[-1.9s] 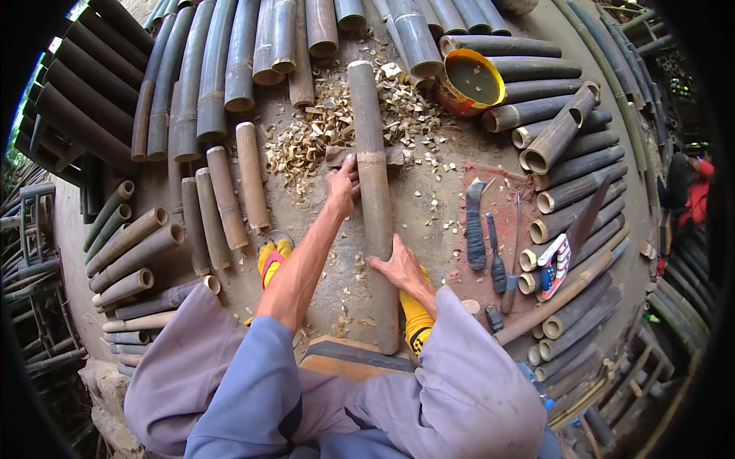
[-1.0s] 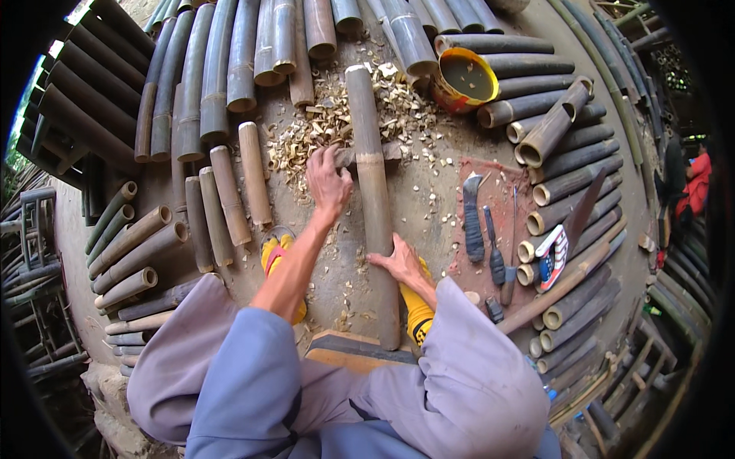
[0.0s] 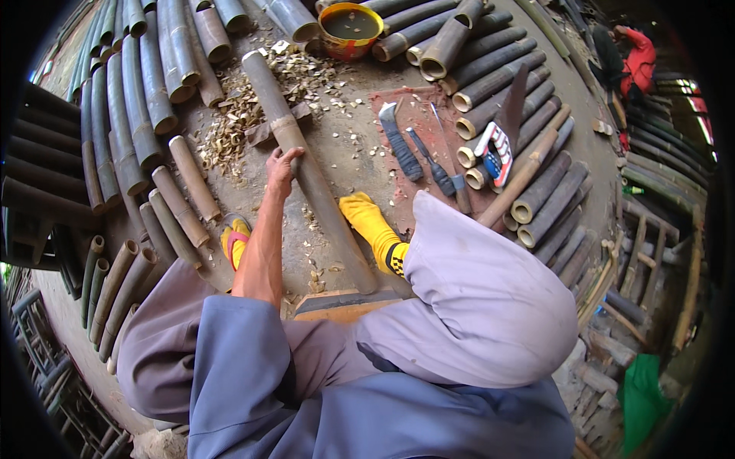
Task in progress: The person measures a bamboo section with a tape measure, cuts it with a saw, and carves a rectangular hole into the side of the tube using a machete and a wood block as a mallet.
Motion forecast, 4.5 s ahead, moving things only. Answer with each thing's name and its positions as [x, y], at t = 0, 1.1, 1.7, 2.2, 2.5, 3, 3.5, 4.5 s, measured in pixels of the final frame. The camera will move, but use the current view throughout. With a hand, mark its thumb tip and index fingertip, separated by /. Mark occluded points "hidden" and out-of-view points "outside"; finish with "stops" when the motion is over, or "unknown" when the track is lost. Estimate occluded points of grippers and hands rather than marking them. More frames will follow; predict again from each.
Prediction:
long grey-brown bamboo tube with pale node: [305, 170] [298, 148] stops
orange and black tape measure: hidden hidden [384, 182] [348, 196] [324, 180] [304, 156] [347, 231] [347, 226]
curved knife with black wrapped handle: [400, 142] [400, 142] [400, 142] [400, 142] [400, 142] [393, 131] [396, 164] [358, 184]
left hand: [301, 149]/[291, 145] [295, 155]/[278, 151] [398, 169]/[388, 173] [356, 188]/[340, 186] [295, 140]/[314, 144] [278, 120]/[299, 120] [317, 192]/[338, 202] [320, 195]/[336, 201]
right hand: [427, 246]/[443, 227] [453, 225]/[455, 210] [387, 173]/[382, 166] [383, 68]/[383, 67] [380, 84]/[382, 80] [394, 153]/[393, 126] [391, 153]/[387, 146] [356, 196]/[346, 183]

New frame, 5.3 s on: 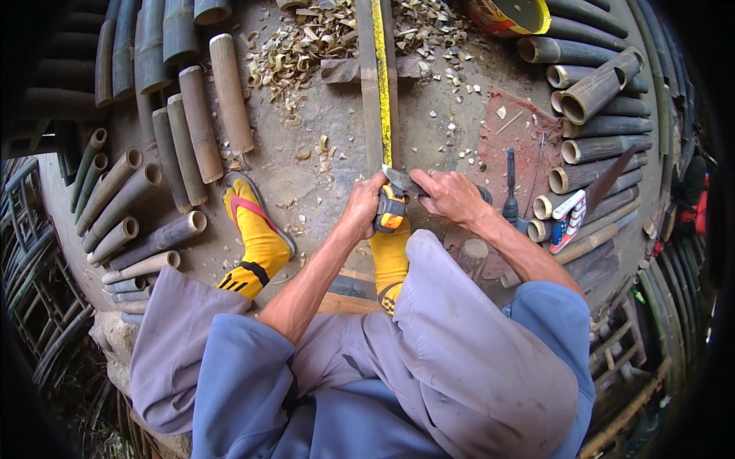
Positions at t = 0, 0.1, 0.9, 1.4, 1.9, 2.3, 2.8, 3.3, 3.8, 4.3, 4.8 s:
orange and black tape measure: [392, 209] [392, 208] [374, 199] [309, 187] stops
curved knife with black wrapped handle: [434, 190] [434, 190] [500, 176] [491, 171] [486, 175] [490, 167] stops
short tan peeled bamboo tube: [231, 93] [231, 93] [231, 93] [231, 93] [231, 93] [231, 93] [231, 93] [231, 93] [233, 85] [242, 101] [362, 155]
short pinkish-brown bamboo tube: [201, 124] [201, 124] [201, 124] [201, 124] [202, 117] [205, 113] [216, 109] stops
left hand: [384, 173]/[397, 185] [384, 172]/[397, 185] [362, 163]/[380, 169] [298, 166]/[286, 157] [229, 152]/[199, 138] [237, 151]/[205, 141] [241, 155]/[216, 143] [218, 163]/[194, 163] [280, 123]/[241, 114] [194, 93]/[182, 58] [318, 64]/[356, 75]
right hand: [423, 195]/[420, 177] [422, 195]/[420, 178] [487, 163]/[510, 144] [488, 170]/[506, 148] [479, 177]/[485, 155] [474, 180]/[479, 161] [468, 184]/[470, 165] [470, 184]/[470, 165] [466, 186]/[466, 168] [437, 173]/[452, 139] [375, 229]/[370, 206]

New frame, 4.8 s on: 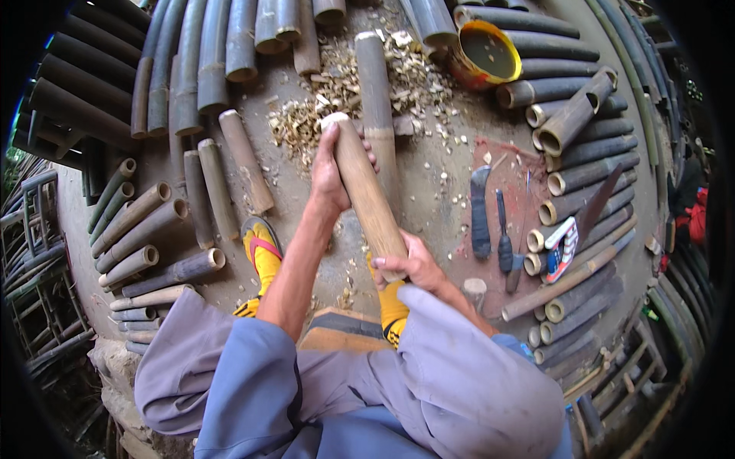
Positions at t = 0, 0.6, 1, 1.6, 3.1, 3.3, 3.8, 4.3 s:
short tan peeled bamboo tube: [365, 195] [395, 171] [343, 100] [313, 88] [376, 19] [345, 60] [367, 75] [450, 126]
long slim blue-grey bamboo pole: outside outside outside outside [408, 38] [404, 24] [428, 87] [428, 87]
left hand: [330, 123]/[360, 133] [370, 116]/[382, 122] [370, 130]/[379, 119] [319, 136]/[319, 117] [334, 31]/[336, 29] [332, 108]/[353, 100] [367, 123]/[376, 116] [417, 195]/[426, 153]
right hand: [378, 260]/[374, 244] [402, 227]/[401, 216] [393, 137]/[396, 116] [417, 52]/[425, 58] [433, 178]/[431, 184] [429, 153]/[427, 155] [412, 119]/[404, 124] [437, 201]/[441, 164]

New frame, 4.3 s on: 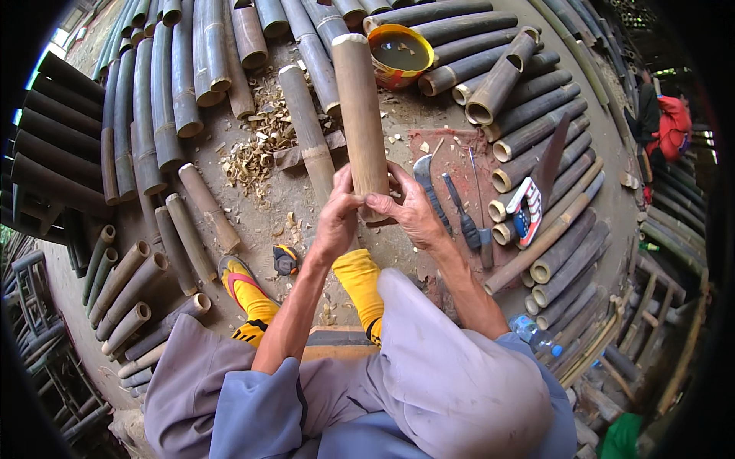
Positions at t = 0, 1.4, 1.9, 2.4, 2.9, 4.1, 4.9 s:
short tan peeled bamboo tube: [363, 126] [307, 221] [308, 229] [306, 234] [308, 239] [469, 172] [469, 172]
long-bladed machete: [480, 207] [484, 215] [423, 170] [383, 179] [393, 186] [491, 207] [339, 162]
left hand: [354, 196]/[358, 159] [333, 229]/[308, 202] [334, 234]/[308, 207] [335, 235]/[307, 206] [334, 238]/[304, 207] [348, 171]/[324, 165] [367, 207]/[358, 201]
right hand: [370, 195]/[372, 163] [479, 243]/[492, 231] [463, 207]/[469, 192] [436, 189]/[435, 173] [433, 198]/[430, 181] [478, 267]/[501, 238] [443, 275]/[476, 242]

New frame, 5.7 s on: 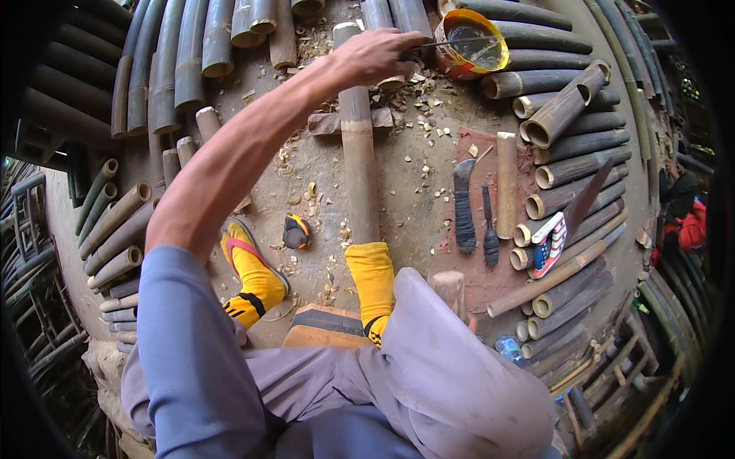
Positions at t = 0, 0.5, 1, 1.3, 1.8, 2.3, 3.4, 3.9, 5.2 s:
long-bladed machete: [442, 44] [313, 170] [310, 173] [311, 173] [305, 173] [308, 175] [297, 176] [304, 223] [303, 213]
thick wooden block mallet: [442, 244] [427, 201] [409, 196] [413, 188] [387, 141] [394, 134] [437, 244] [412, 233] [355, 344]
left hand: [415, 66]/[412, 42] [276, 177]/[258, 179] [276, 178]/[261, 179] [278, 177]/[262, 177] [275, 182]/[258, 181] [278, 178]/[265, 178] [245, 187]/[248, 170] [254, 234]/[250, 220] [254, 214]/[257, 204]
right hand: [440, 330]/[473, 300] [416, 225]/[453, 163] [404, 222]/[427, 160] [411, 213]/[432, 141] [394, 165]/[379, 79] [394, 165]/[407, 68] [428, 273]/[453, 238] [408, 267]/[436, 227] [385, 289]/[360, 294]

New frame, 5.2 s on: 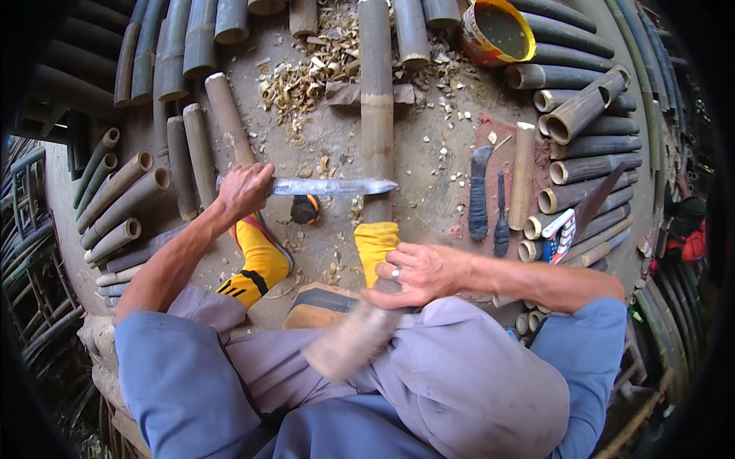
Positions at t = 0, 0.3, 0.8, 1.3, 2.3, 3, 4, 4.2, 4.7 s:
long-bladed machete: [312, 187] [312, 189] [307, 176] [317, 210] [314, 148] [313, 146] [323, 230] [330, 182] [524, 113]
thick wooden block mallet: [362, 327] [348, 319] [400, 192] [418, 206] [431, 173] [459, 68] [457, 199] [436, 213] [429, 236]
left hand: [261, 186]/[264, 176] [262, 184]/[265, 173] [263, 176]/[265, 166] [270, 233]/[272, 213] [263, 158]/[261, 148] [261, 155]/[261, 148] [270, 210]/[276, 198] [288, 201]/[284, 188] [399, 182]/[371, 141]
right hand: [396, 272]/[371, 275] [386, 285]/[373, 272] [414, 219]/[407, 179] [430, 250]/[446, 199] [427, 209]/[457, 147] [399, 131]/[476, 49] [449, 218]/[480, 166] [437, 250]/[458, 202] [468, 173]/[482, 168]

